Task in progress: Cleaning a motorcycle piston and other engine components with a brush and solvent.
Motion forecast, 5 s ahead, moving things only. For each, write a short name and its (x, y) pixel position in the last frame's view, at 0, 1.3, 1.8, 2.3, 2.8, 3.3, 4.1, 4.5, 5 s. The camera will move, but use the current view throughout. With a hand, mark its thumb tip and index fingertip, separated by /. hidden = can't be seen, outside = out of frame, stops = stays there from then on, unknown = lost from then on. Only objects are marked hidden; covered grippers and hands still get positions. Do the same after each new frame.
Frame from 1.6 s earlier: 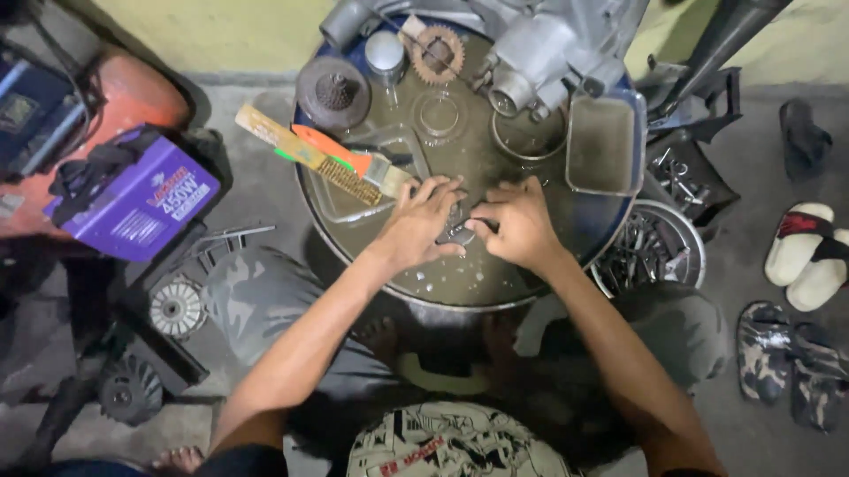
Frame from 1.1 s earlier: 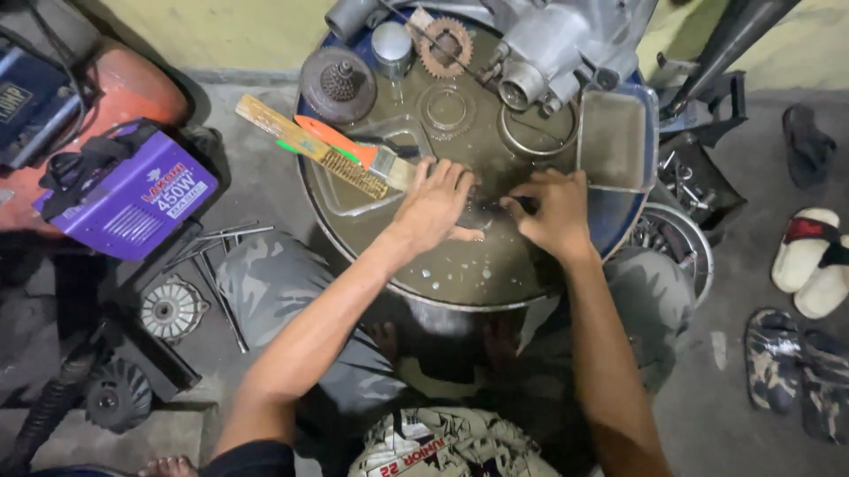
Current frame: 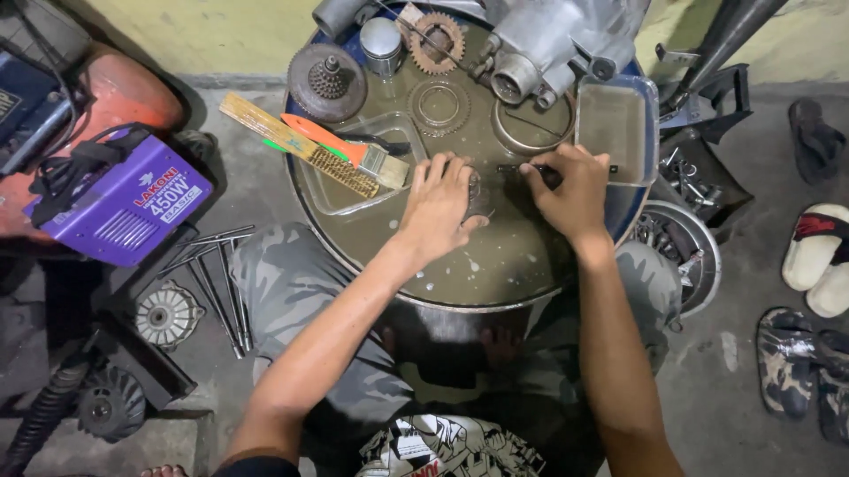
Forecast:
dark round metal engine part: (472, 193) (480, 205) (490, 198) (484, 207) (499, 208) (469, 186) (479, 171) (483, 181) (482, 186)
small black cleaning brush: (544, 172) (550, 165) (555, 162) (542, 175) (569, 157) (551, 178) (531, 153) (510, 171) (517, 170)
left hand: (482, 221)/(469, 179) (494, 214)/(482, 185) (493, 164)/(517, 163) (492, 170)/(514, 191) (499, 169)/(496, 173) (445, 146)/(498, 156) (462, 130)/(498, 146) (471, 141)/(496, 155) (472, 140)/(500, 162)
right hand: (523, 171)/(532, 169) (530, 160)/(539, 164) (540, 157)/(547, 159) (535, 172)/(537, 168) (558, 150)/(564, 156) (534, 178)/(536, 174) (497, 147)/(513, 150) (481, 157)/(493, 166) (497, 153)/(504, 157)

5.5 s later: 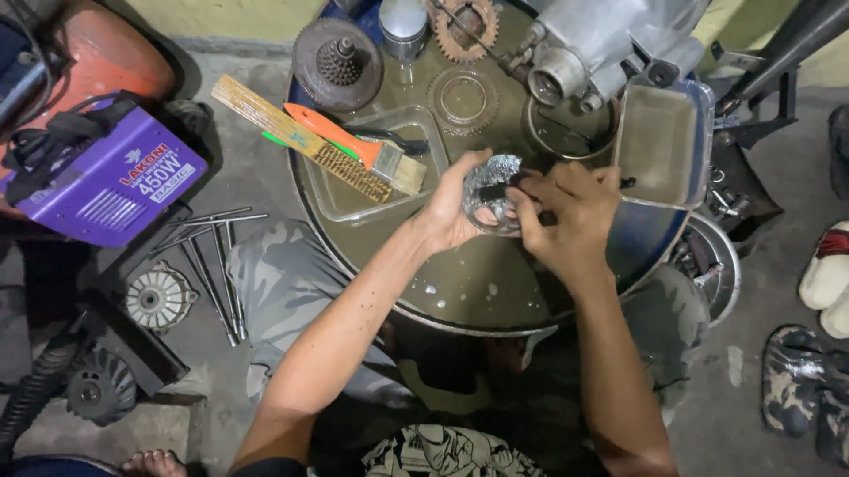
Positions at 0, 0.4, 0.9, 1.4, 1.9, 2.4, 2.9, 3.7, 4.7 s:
dark round metal engine part: (494, 193) (501, 197) (499, 195) (500, 197) (495, 188) (502, 192) (494, 186) (505, 187) (509, 204)
small black cleaning brush: (528, 191) (549, 202) (545, 204) (547, 204) (522, 218) (544, 201) (580, 196) (550, 199) (569, 197)
left hand: (488, 148)/(517, 175) (498, 150)/(522, 179) (500, 145)/(529, 172) (503, 142)/(533, 174) (495, 149)/(528, 168) (502, 146)/(537, 167) (485, 139)/(524, 167) (493, 140)/(527, 171) (497, 148)/(527, 196)
right hand: (515, 184)/(522, 189) (521, 181)/(530, 185) (522, 184)/(521, 203) (520, 184)/(529, 197) (497, 207)/(504, 213) (524, 183)/(526, 203) (570, 194)/(579, 208) (530, 185)/(521, 187) (556, 180)/(543, 187)

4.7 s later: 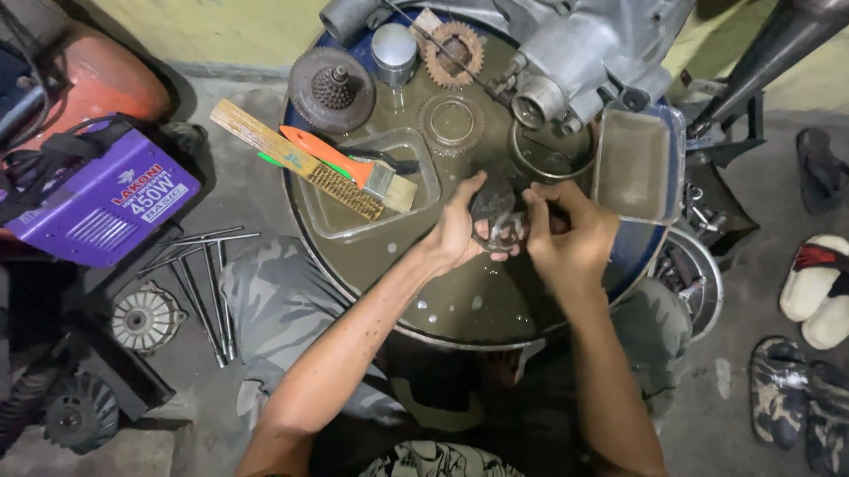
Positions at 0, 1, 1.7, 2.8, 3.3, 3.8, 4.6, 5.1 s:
dark round metal engine part: (497, 219) (525, 234) (507, 213) (484, 185) (491, 198) (496, 203) (481, 198) (479, 199)
small black cleaning brush: (553, 212) (586, 242) (565, 200) (570, 165) (533, 163) (533, 172) (545, 161) (538, 163)
left hand: (485, 165)/(514, 211) (564, 202)/(524, 207) (539, 163)/(536, 175) (474, 140)/(511, 141) (487, 149)/(518, 163) (489, 153)/(524, 165) (481, 158)/(505, 172) (473, 160)/(498, 171)
right hand: (541, 195)/(529, 202) (554, 217)/(559, 220) (550, 191)/(557, 209) (564, 129)/(586, 179) (540, 134)/(559, 169) (540, 138)/(557, 169) (504, 157)/(520, 199) (494, 170)/(508, 203)

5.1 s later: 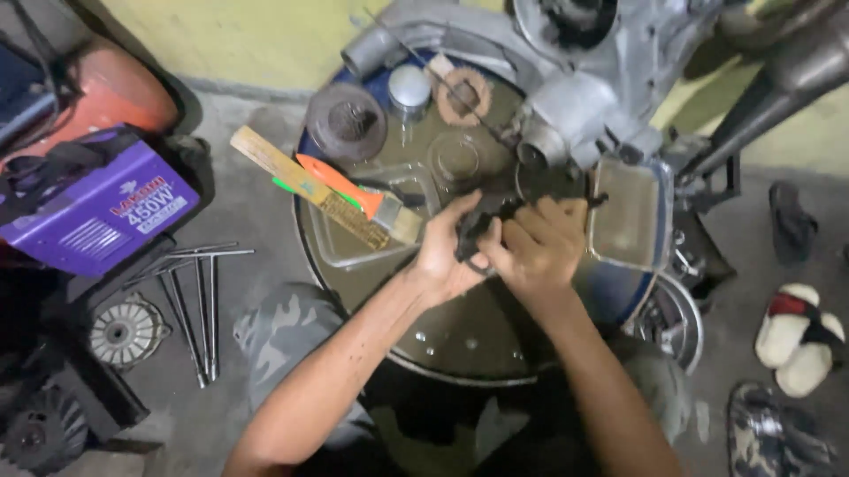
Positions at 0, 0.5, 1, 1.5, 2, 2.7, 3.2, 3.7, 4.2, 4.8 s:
small black cleaning brush: (533, 212) (535, 220) (518, 229) hidden hidden hidden (485, 248) (543, 231) (522, 222) (531, 225)
left hand: (473, 203)/(495, 214) (484, 209)/(505, 218) (482, 187)/(511, 197) (477, 185)/(510, 193) (478, 178)/(510, 185) (475, 187)/(503, 195) (476, 189)/(503, 197) (474, 190)/(503, 197) (467, 176)/(498, 188) (467, 173)/(505, 185)
right hand: (493, 215)/(504, 246) (505, 214)/(511, 248) (526, 221)/(525, 208) (516, 217)/(520, 201) (526, 198)/(516, 239) (516, 199)/(517, 237) (496, 228)/(488, 268) (515, 210)/(511, 193) (516, 219)/(508, 193) (516, 207)/(506, 203)

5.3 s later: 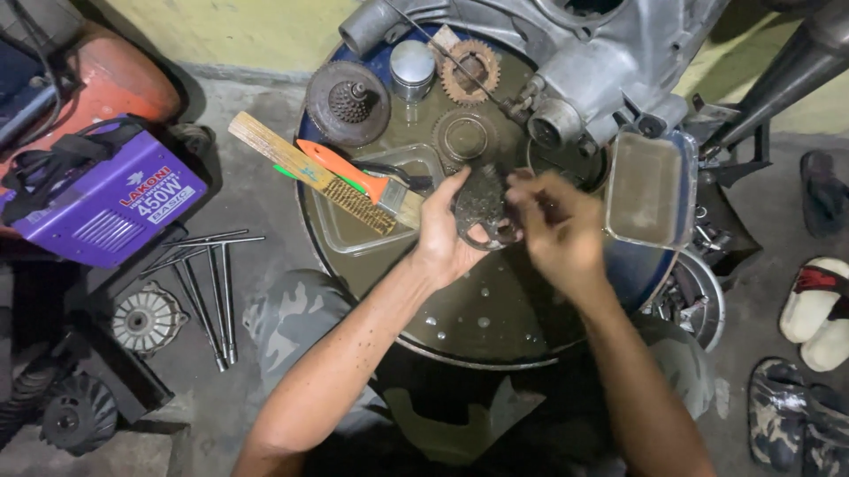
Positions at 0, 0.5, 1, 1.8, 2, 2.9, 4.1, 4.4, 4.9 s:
dark round metal engine part: (486, 208) (482, 209) (487, 207) (484, 207) (483, 208) (494, 210) (506, 203) (493, 200) (487, 199)
small black cleaning brush: (541, 205) (529, 218) (547, 207) (543, 203) (535, 212) (545, 203) (604, 171) (580, 235) (547, 256)
left hand: (470, 164)/(503, 178) (466, 159)/(500, 178) (475, 160)/(509, 171) (470, 162)/(501, 179) (471, 156)/(508, 171) (481, 170)/(510, 179) (477, 162)/(532, 159) (471, 165)/(517, 163) (461, 157)/(512, 164)
right hand: (516, 189)/(511, 189) (498, 207)/(491, 205) (517, 191)/(514, 196) (514, 190)/(508, 192) (508, 203)/(497, 204) (524, 184)/(516, 194) (601, 172)/(606, 157) (577, 245)/(571, 232) (532, 266)/(532, 261)

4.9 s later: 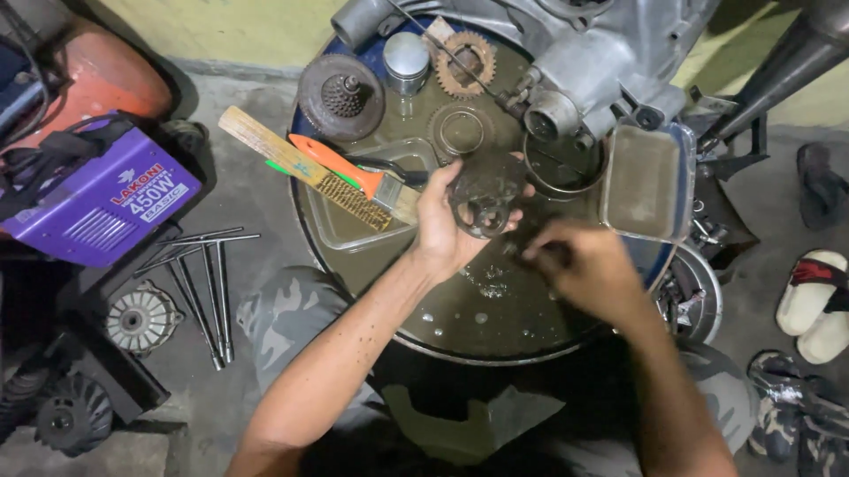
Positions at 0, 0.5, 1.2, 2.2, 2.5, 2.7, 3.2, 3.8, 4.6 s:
dark round metal engine part: (486, 195) (491, 212) (487, 202) (491, 206) (489, 205) (486, 197) stops
small black cleaning brush: (547, 252) (527, 199) (533, 189) (520, 199) (516, 192) (545, 193) (528, 188) (515, 194) (522, 183)
left hand: (459, 152)/(510, 159) (481, 170)/(505, 179) (466, 157)/(499, 180) (495, 170)/(516, 187) (489, 168)/(511, 182) (467, 152)/(496, 175) (464, 138)/(511, 159) (465, 147)/(506, 165) (472, 149)/(511, 172)
right hand: (532, 262)/(532, 257) (510, 192)/(506, 194) (518, 181)/(510, 189) (523, 196)/(526, 196) (521, 197)/(523, 187) (526, 188)/(524, 179) (539, 194)/(517, 179) (525, 191)/(507, 186) (534, 187)/(510, 177)

